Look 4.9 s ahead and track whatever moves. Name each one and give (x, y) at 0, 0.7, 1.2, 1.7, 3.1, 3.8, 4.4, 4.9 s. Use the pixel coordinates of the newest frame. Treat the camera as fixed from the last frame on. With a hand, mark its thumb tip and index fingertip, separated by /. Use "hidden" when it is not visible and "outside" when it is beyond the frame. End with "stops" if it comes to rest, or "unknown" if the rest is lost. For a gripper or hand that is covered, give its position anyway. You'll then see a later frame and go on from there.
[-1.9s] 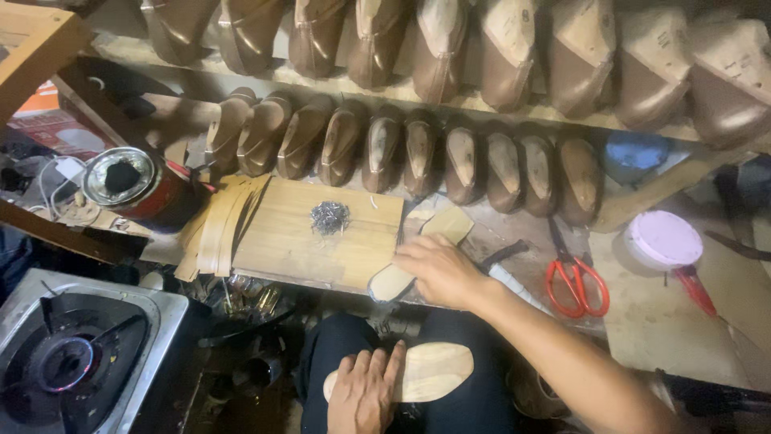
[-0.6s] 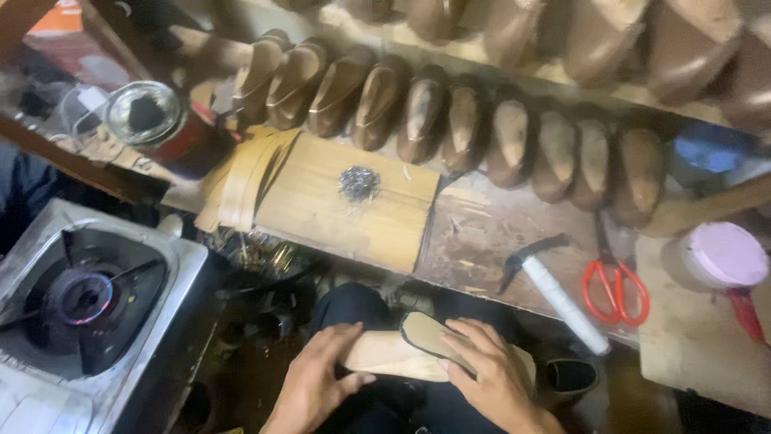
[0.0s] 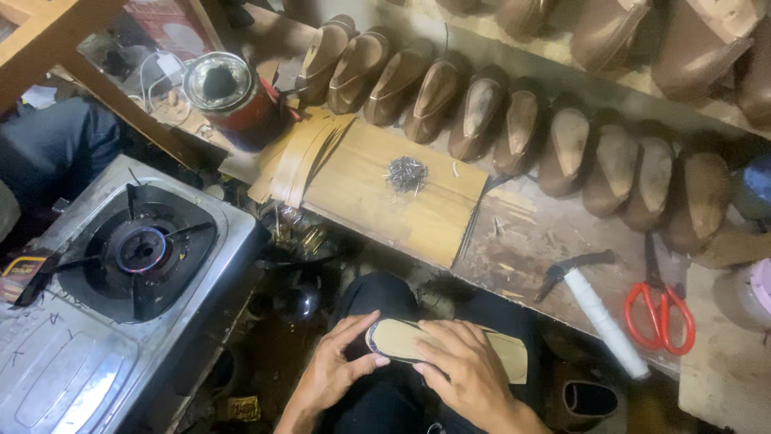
wooden shoe last: (436, 350) (437, 345) (436, 353) (436, 326) (443, 316) (450, 326) stops
tan insole with dark edge: (447, 350) (447, 358) (441, 375) (442, 344) (451, 335) stops
small metal nail: hidden hidden hidden hidden (426, 199) (378, 309) hidden hidden
left hand: (384, 364)/(378, 314) (393, 342)/(393, 325) (371, 362)/(373, 339) (384, 332)/(381, 316) (400, 319)/(396, 305) (396, 317)/(393, 300) (401, 319)/(395, 301) (393, 325)/(394, 300)
right hand: (420, 370)/(418, 343) (439, 377)/(445, 338) (516, 377)/(514, 352) (505, 334)/(516, 306) (421, 199)/(424, 196) (387, 312)/(388, 310) (385, 310)/(388, 309) (378, 328)/(383, 319)

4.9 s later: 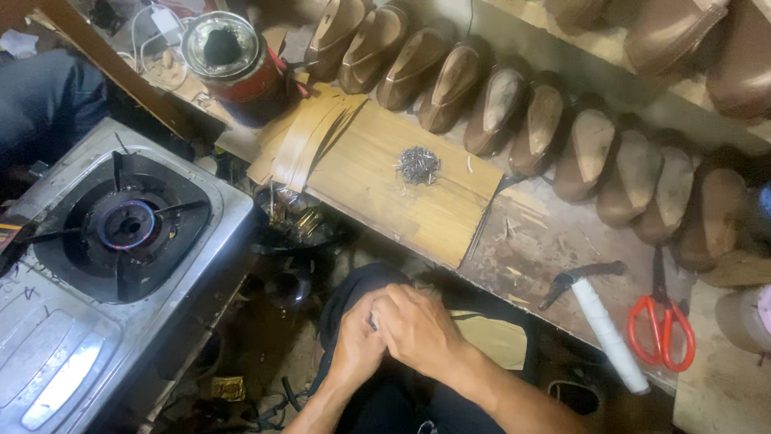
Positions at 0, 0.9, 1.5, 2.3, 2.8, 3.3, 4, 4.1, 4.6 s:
wooden shoe last: (453, 328) (445, 317) (444, 312) (453, 313) (446, 317) (445, 317) (431, 319) (441, 323) (433, 365)
tan insole with dark edge: (454, 336) (449, 332) (447, 325) (453, 325) (447, 325) (449, 325) (435, 337) (445, 341) (437, 388)
hammer with white handle: (600, 322) (598, 312) (451, 358) (436, 341) (474, 365) (421, 344) (590, 318) stops
left hand: (390, 319)/(393, 294) (401, 306)/(395, 285) (395, 300)/(393, 282) (399, 302)/(399, 287) (396, 301)/(394, 287) (390, 306)/(391, 284) (371, 338)/(367, 317) (373, 353)/(367, 329) (430, 395)/(421, 338)
right hand: (377, 323)/(382, 314) (574, 310)/(595, 296) (449, 378)/(450, 349) (431, 363)/(437, 323) (445, 361)/(447, 319) (415, 360)/(417, 337) (557, 363)/(599, 337) (524, 375)/(551, 341) (435, 402)/(465, 344)

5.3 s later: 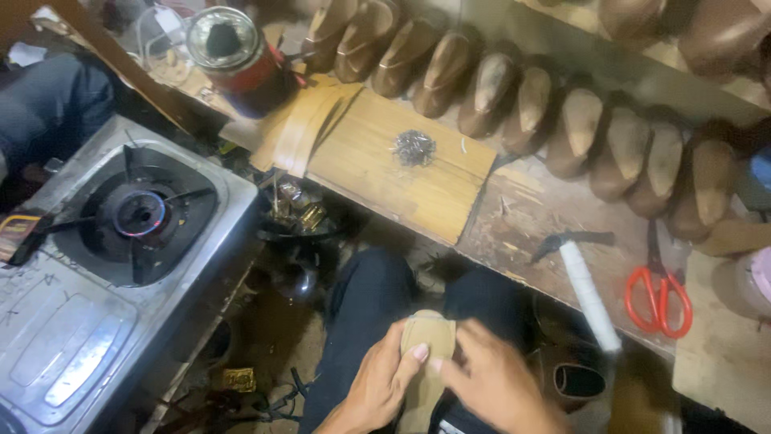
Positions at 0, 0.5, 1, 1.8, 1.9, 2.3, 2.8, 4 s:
wooden shoe last: (422, 374) (416, 346) (415, 342) (446, 377) (439, 380) stops
tan insole with dark edge: (424, 376) (424, 346) (423, 338) (454, 376) (447, 379) stops
hammer with white handle: (584, 285) (584, 285) (584, 285) (584, 285) (584, 285) (584, 285) (584, 285) (530, 433)
small metal nail: hidden hidden hidden (487, 327) (483, 340) (470, 340) (458, 338) (461, 343)
left hand: (421, 351)/(421, 324) (415, 316)/(418, 302) (415, 314)/(419, 303) (475, 343)/(471, 323) (475, 342)/(467, 314) (469, 346)/(466, 336) (464, 344)/(462, 343) (462, 343)/(461, 345)
right hand: (435, 357)/(442, 322) (348, 179)/(341, 166) (316, 166)/(315, 161) (490, 327)/(487, 320) (491, 344)/(488, 338) (474, 347)/(471, 343) (469, 338)/(474, 329) (526, 426)/(517, 406)

